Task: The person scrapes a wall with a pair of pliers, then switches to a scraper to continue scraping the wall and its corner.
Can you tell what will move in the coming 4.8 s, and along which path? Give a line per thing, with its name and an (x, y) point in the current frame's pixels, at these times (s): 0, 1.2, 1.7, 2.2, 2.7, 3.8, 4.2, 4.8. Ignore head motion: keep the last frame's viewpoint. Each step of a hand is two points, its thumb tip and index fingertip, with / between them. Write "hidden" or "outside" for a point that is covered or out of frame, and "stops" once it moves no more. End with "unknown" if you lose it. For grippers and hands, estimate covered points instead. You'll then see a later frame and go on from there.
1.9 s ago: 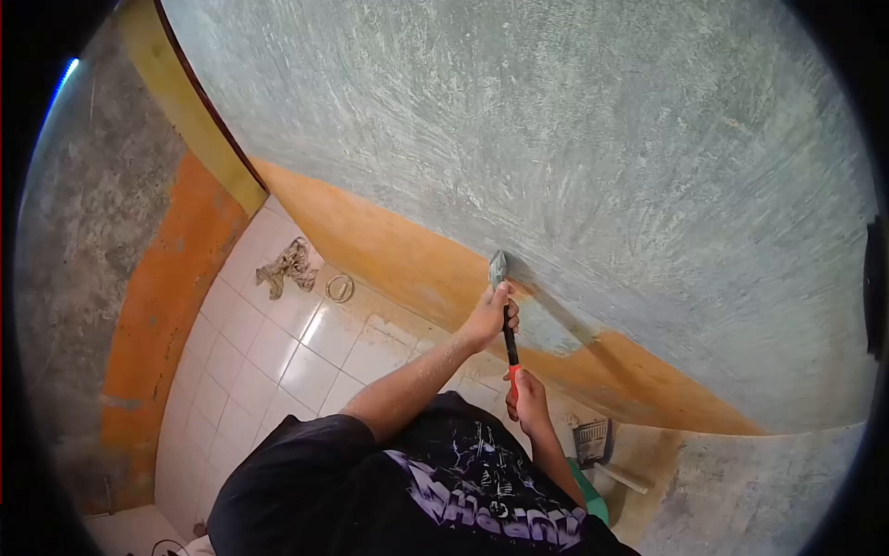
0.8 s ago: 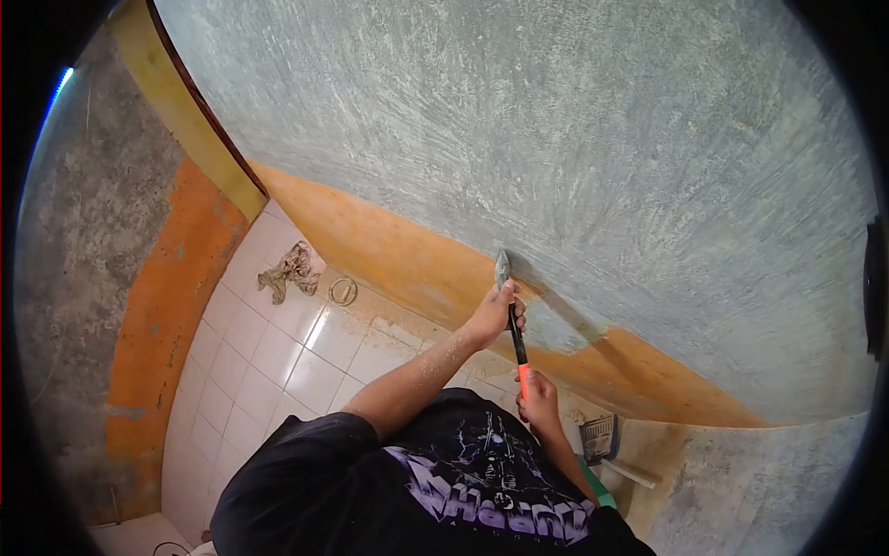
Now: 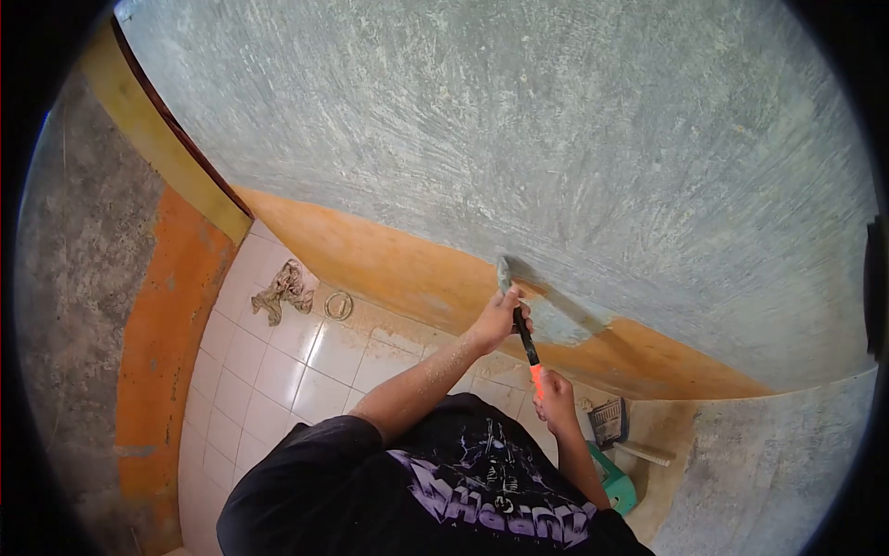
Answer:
long scraper with black and orange handle: (524, 334) (507, 334) (519, 333) (502, 329) (514, 332) stops
right hand: (543, 369)/(537, 386) (525, 368)/(516, 383) (538, 366)/(528, 386) (523, 365)/(512, 383) (534, 367)/(525, 386) (533, 371)/(526, 382) stops

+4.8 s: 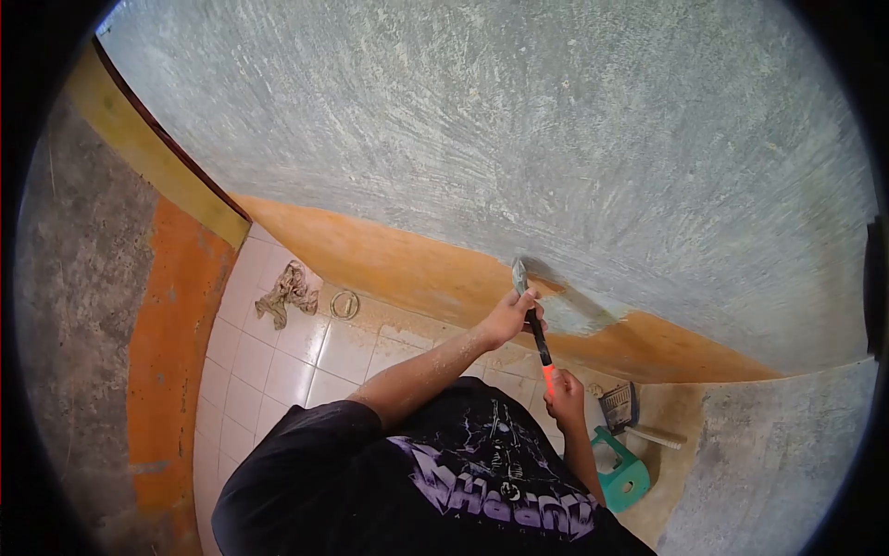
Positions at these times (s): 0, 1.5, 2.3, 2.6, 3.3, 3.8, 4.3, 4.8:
long scraper with black and orange handle: (538, 334) (522, 329) (529, 333) (526, 330) (526, 331) (523, 330) stops
left hand: (527, 286)/(534, 297) (515, 282)/(522, 294) (509, 277)/(525, 288) (503, 275)/(521, 286) stops
right hand: (551, 369)/(544, 377) (536, 376)/(532, 377) (542, 371)/(538, 372) (540, 367)/(534, 370) (540, 372)/(536, 375) (537, 372)/(533, 373) (530, 373)/(527, 374) (528, 372)/(524, 372)

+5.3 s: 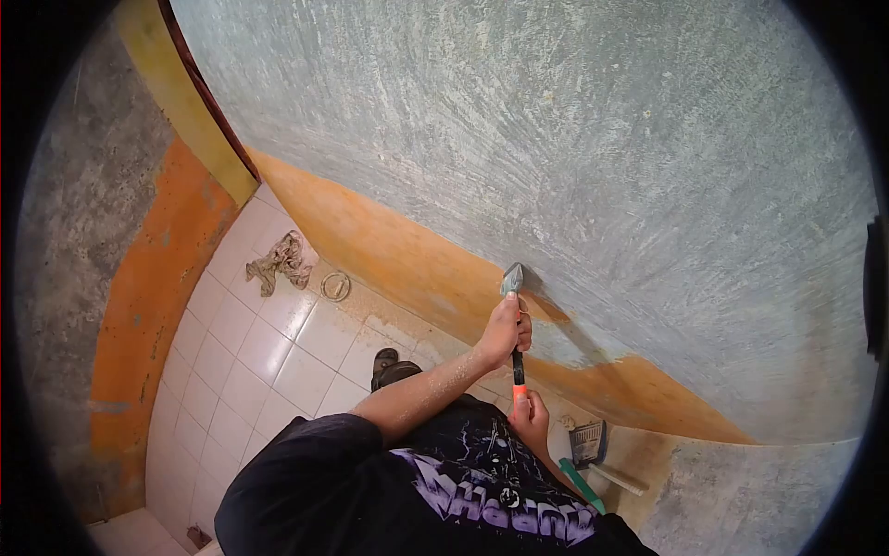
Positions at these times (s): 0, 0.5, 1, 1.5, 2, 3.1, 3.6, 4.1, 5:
long scraper with black and orange handle: (517, 353) (522, 350) (516, 349) (508, 348) (507, 346) (509, 346) (459, 301) (500, 334) (524, 354)
left hand: (512, 292)/(524, 310) (512, 290)/(525, 309) (507, 289)/(521, 308) (502, 286)/(515, 305) (500, 284)/(512, 304) (499, 283)/(512, 304) (434, 245)/(451, 265) (482, 272)/(498, 293) (514, 293)/(524, 315)
right hand: (520, 394)/(515, 394) (530, 393)/(524, 395) (522, 392)/(518, 395) (512, 390)/(509, 392) (511, 389)/(507, 391) (512, 387)/(507, 390) (477, 344)/(476, 349) (510, 377)/(505, 382) (529, 394)/(524, 397)

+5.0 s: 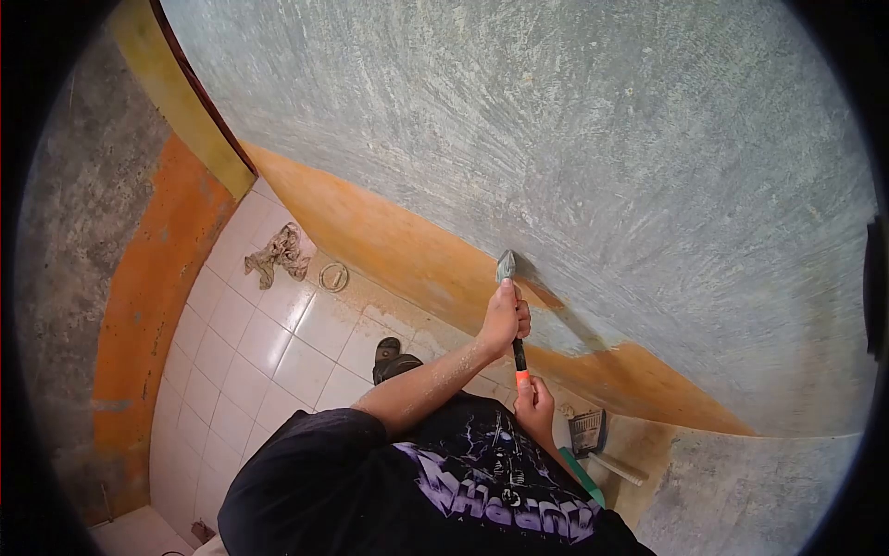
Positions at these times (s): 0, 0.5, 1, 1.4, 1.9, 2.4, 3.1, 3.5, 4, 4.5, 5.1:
long scraper with black and orange handle: (517, 341) (504, 328) (517, 342) (507, 334) (490, 324) (492, 323) (485, 320) (457, 293) (436, 276) (528, 343) (542, 351)
left hand: (505, 278)/(516, 301) (488, 267)/(500, 289) (505, 280)/(515, 302) (493, 273)/(504, 296) (473, 260)/(486, 283) (473, 259)/(489, 281) (467, 255)/(480, 278) (432, 235)/(449, 256) (405, 220)/(426, 238) (525, 289)/(528, 308) (543, 301)/(543, 317)
right hand: (523, 381)/(518, 384) (515, 371)/(511, 375) (522, 382)/(519, 385) (513, 376)/(510, 378) (498, 363)/(496, 366) (503, 365)/(501, 370) (494, 359)/(494, 365) (474, 330)/(477, 335) (454, 321)/(456, 325) (537, 384)/(531, 387) (547, 389)/(540, 391)

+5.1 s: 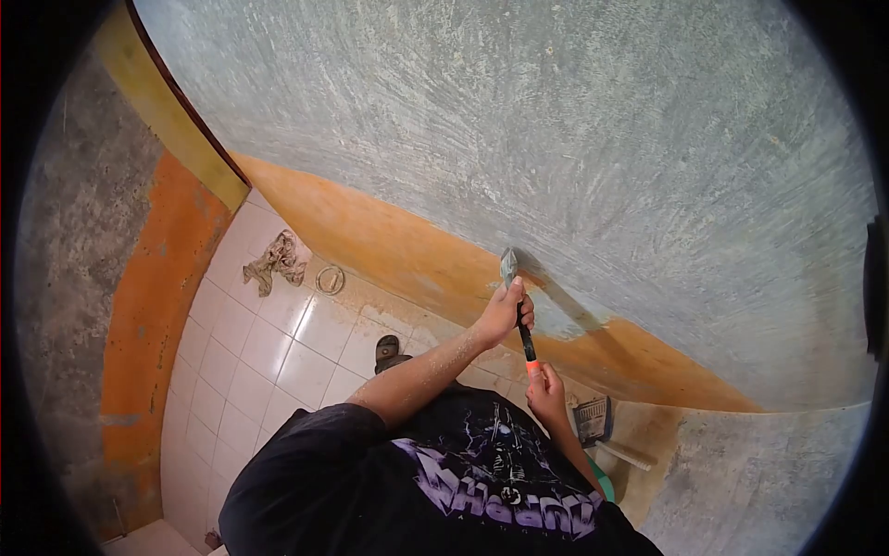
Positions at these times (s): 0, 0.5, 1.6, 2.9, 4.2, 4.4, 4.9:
long scraper with black and orange handle: (524, 329) (512, 319) (507, 320) (470, 304) (432, 274) (433, 289) (478, 310)
left hand: (520, 277)/(521, 294) (502, 264)/(506, 283) (500, 267)/(503, 285) (463, 247)/(466, 269) (413, 224)/(423, 242) (413, 237)/(422, 254) (467, 256)/(477, 272)
right hand: (533, 368)/(528, 372) (526, 355)/(525, 361) (518, 360)/(514, 367) (481, 344)/(483, 351) (452, 316)/(458, 326) (454, 326)/(451, 335) (491, 349)/(479, 354)

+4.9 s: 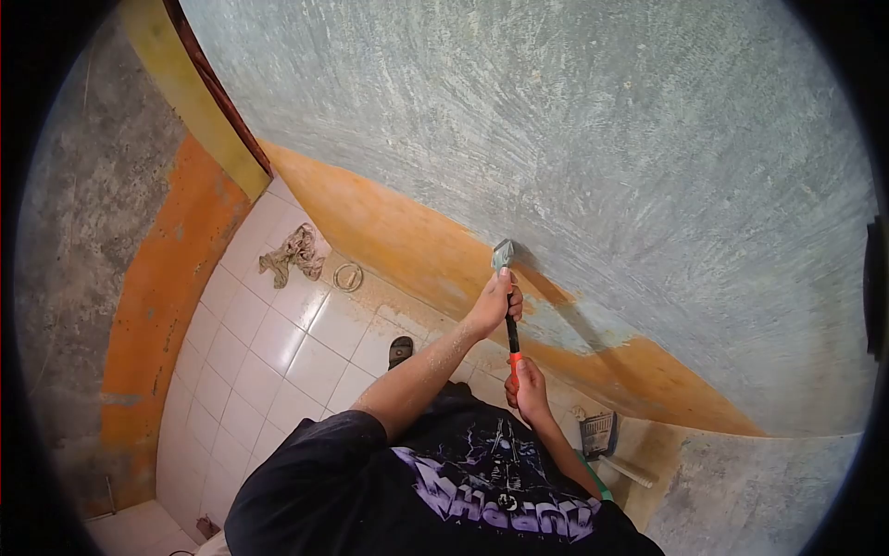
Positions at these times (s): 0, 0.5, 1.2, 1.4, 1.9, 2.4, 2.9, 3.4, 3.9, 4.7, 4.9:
long scraper with black and orange handle: (511, 321) (494, 308) (495, 312) (495, 308) (485, 307) (481, 299) (481, 299) (479, 297) (479, 303) (472, 297) (473, 298)
left hand: (505, 268)/(514, 284) (481, 250)/(494, 266) (489, 254)/(499, 272) (484, 251)/(496, 267) (481, 250)/(492, 269) (473, 241)/(485, 259) (472, 243)/(484, 260) (471, 241)/(482, 258) (478, 251)/(483, 268) (470, 243)/(477, 259) (471, 245)/(478, 261)
right hand: (521, 360)/(508, 364) (507, 345)/(498, 350) (506, 352)/(497, 358) (506, 348)/(497, 353) (498, 350)/(489, 355) (495, 342)/(486, 350) (497, 343)/(488, 347) (495, 340)/(490, 348) (489, 349)/(481, 355) stops

